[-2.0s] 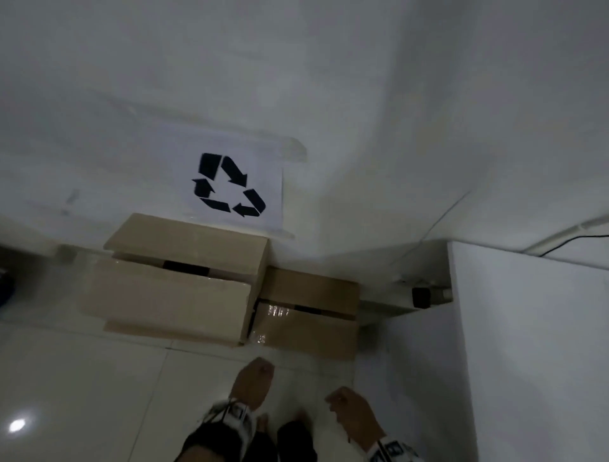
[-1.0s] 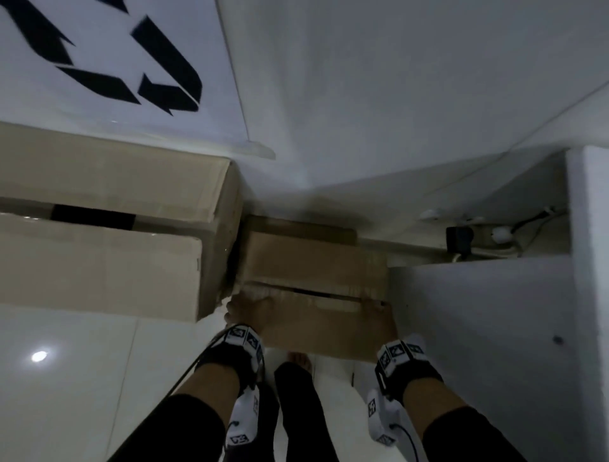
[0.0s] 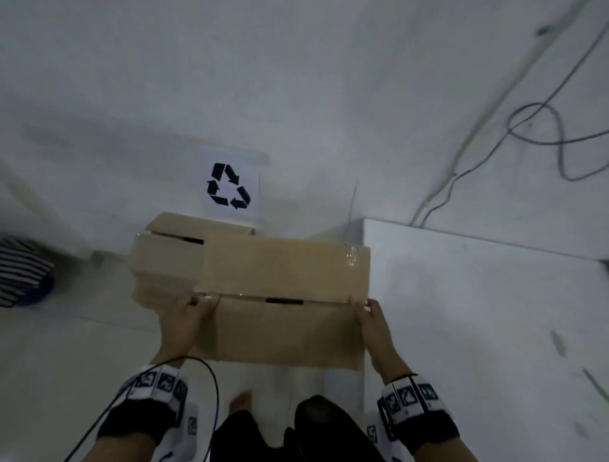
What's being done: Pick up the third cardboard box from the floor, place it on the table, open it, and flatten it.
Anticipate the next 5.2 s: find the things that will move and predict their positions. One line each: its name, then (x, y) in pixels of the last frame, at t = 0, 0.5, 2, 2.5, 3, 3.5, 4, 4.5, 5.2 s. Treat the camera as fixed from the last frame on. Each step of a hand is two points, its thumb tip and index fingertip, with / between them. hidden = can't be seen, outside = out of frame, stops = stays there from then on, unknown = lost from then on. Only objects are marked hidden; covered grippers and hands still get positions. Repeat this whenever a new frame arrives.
brown cardboard box with yellow printed inside: (284, 301) (476, 302) (507, 337) (547, 356) (540, 358) (539, 352) (542, 350) (533, 352) (568, 359)
small green-handled knife: hidden outside outside outside (544, 300) (545, 304) (553, 327) outside outside
left hand: (220, 295)/(213, 309) (392, 272)/(388, 278) (487, 336)/(453, 320) (526, 342)/(485, 325) (516, 330)/(498, 306) (514, 330)/(496, 306) (516, 330)/(495, 310) (509, 332)/(493, 309) (597, 407)/(578, 390)
right hand: (354, 296)/(355, 301) (557, 351)/(561, 347) (605, 403)/(604, 398) (587, 315)/(588, 322) (506, 289)/(514, 296) (506, 295)/(517, 302) (522, 319)/(531, 327) (602, 412)/outside outside

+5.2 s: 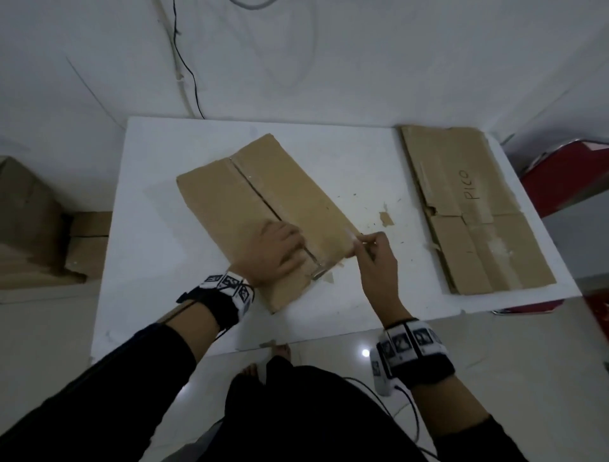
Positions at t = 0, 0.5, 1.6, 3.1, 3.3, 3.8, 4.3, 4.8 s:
small green-handled knife: (360, 242) (337, 230) (322, 280) (336, 280) (334, 279) (345, 286) (340, 281) (352, 275)
left hand: (302, 254)/(299, 244) (302, 292)/(308, 251) (302, 291)/(306, 254) (304, 272)/(311, 249) (307, 270)/(315, 247) (320, 270)/(322, 258) (320, 270)/(324, 252) (318, 248)/(313, 242)
right hand: (358, 240)/(360, 246) (342, 230)/(341, 232) (316, 282)/(324, 292) (330, 275)/(336, 285) (325, 269)/(330, 280) (338, 283)/(346, 292) (332, 276)/(339, 287) (344, 274)/(353, 276)

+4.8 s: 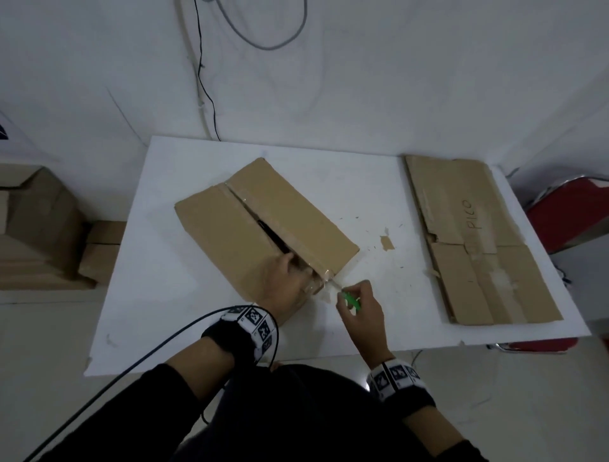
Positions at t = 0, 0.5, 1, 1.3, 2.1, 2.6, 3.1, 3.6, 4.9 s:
brown cardboard box with yellow printed inside: (265, 233) (268, 232) (268, 232) (268, 226) (264, 226) (264, 226) (267, 226) (266, 223) (257, 252)
small green-handled knife: (346, 296) (370, 274) (345, 293) (359, 295) (339, 292) (343, 292) (345, 282) (373, 239) (348, 243)
left hand: (314, 267)/(311, 262) (304, 239)/(299, 240) (310, 249)/(293, 240) (328, 273)/(291, 223) (331, 279)/(315, 236) (329, 276)/(305, 231) (330, 273)/(306, 232) (321, 245)/(273, 226) (309, 296)/(304, 249)
right hand: (338, 295)/(347, 297) (371, 269)/(371, 276) (352, 285)/(346, 283) (362, 286)/(359, 289) (337, 291)/(345, 296) (332, 285)/(345, 297) (336, 272)/(346, 285) (372, 241)/(374, 243) (350, 243)/(353, 250)

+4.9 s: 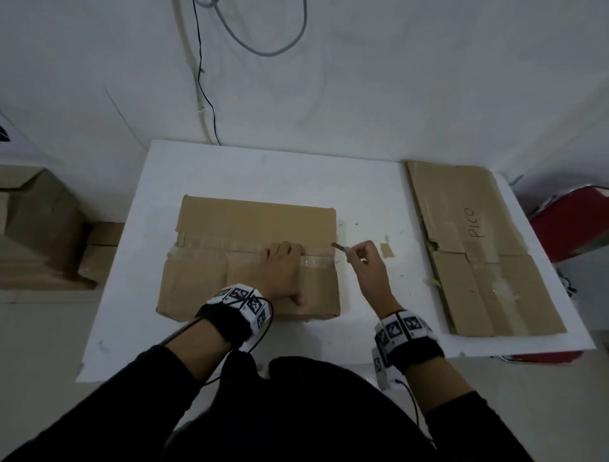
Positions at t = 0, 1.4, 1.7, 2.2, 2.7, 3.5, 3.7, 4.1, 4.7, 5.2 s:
brown cardboard box with yellow printed inside: (253, 257) (260, 250) (263, 249) (261, 251) (261, 250) (266, 251) (266, 250) (266, 249) (269, 243) (270, 243)
small green-handled knife: (346, 251) (350, 264) (351, 268) (348, 279) (370, 292) (362, 278) (360, 273) (361, 273) (363, 267) (365, 266)
left hand: (305, 304)/(301, 255) (301, 302)/(307, 253) (300, 305)/(309, 255) (322, 293)/(317, 263) (322, 289)/(315, 268) (330, 293)/(326, 254) (331, 292)/(327, 253) (331, 291)/(328, 253) (349, 274)/(335, 248) (349, 273)/(336, 248)
right hand: (348, 250)/(351, 257) (349, 266)/(358, 267) (350, 271)/(359, 272) (349, 270)/(349, 289) (370, 282)/(372, 301) (357, 274)/(363, 282) (352, 269)/(358, 276) (353, 268)/(359, 277) (356, 261)/(362, 270) (358, 261)/(362, 269)

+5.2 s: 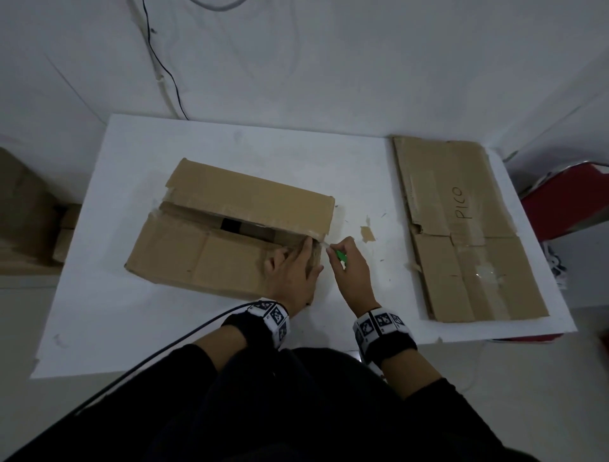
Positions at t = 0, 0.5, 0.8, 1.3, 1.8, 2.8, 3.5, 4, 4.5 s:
brown cardboard box with yellow printed inside: (234, 230) (233, 227) (235, 222) (235, 225) (232, 227) (244, 207) (243, 213) (216, 206) (222, 219)
small green-handled knife: (338, 253) (349, 263) (342, 256) (348, 261) hidden hidden hidden hidden hidden
left hand: (320, 262)/(307, 235) (323, 247)/(312, 233) (323, 252)/(325, 215) (321, 247)/(295, 215) (275, 274)/(267, 226) (243, 234)/(219, 213) (186, 234)/(145, 204) (133, 227)/(121, 236) (185, 225)/(195, 245)
right hand: (330, 248)/(335, 256) (343, 258)/(348, 265) (334, 251)/(340, 257) (352, 269)/(352, 259) (333, 207)/(325, 200) (263, 199)/(318, 155) (272, 268)/(297, 230) (221, 246)/(260, 265) (248, 226)/(263, 222)

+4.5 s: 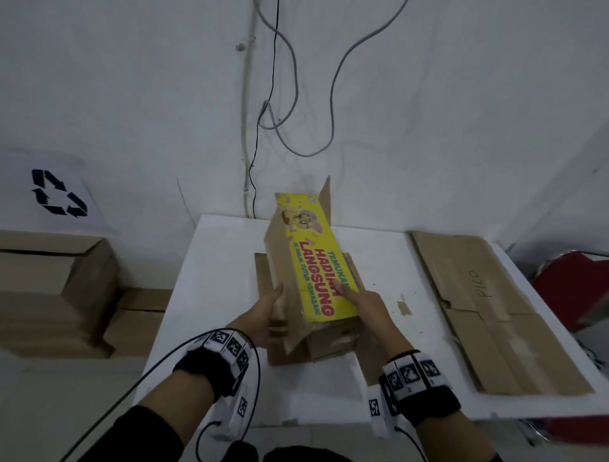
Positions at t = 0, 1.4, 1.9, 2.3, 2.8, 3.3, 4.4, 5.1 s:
brown cardboard box with yellow printed inside: (309, 281) (325, 260) (306, 301) stops
left hand: (283, 284)/(283, 304) (302, 257)/(290, 279) (286, 292)/(276, 304) (291, 357)/(286, 334) (296, 353)/(289, 336) (301, 306)/(292, 287) (298, 244)/(285, 230) (278, 286)/(264, 272)
right hand: (334, 283)/(337, 284) (358, 263)/(397, 234) (335, 313)/(337, 296) (319, 356)/(325, 337) (321, 355)/(329, 334) (308, 307)/(317, 289) (302, 246)/(320, 228) (343, 287)/(352, 278)

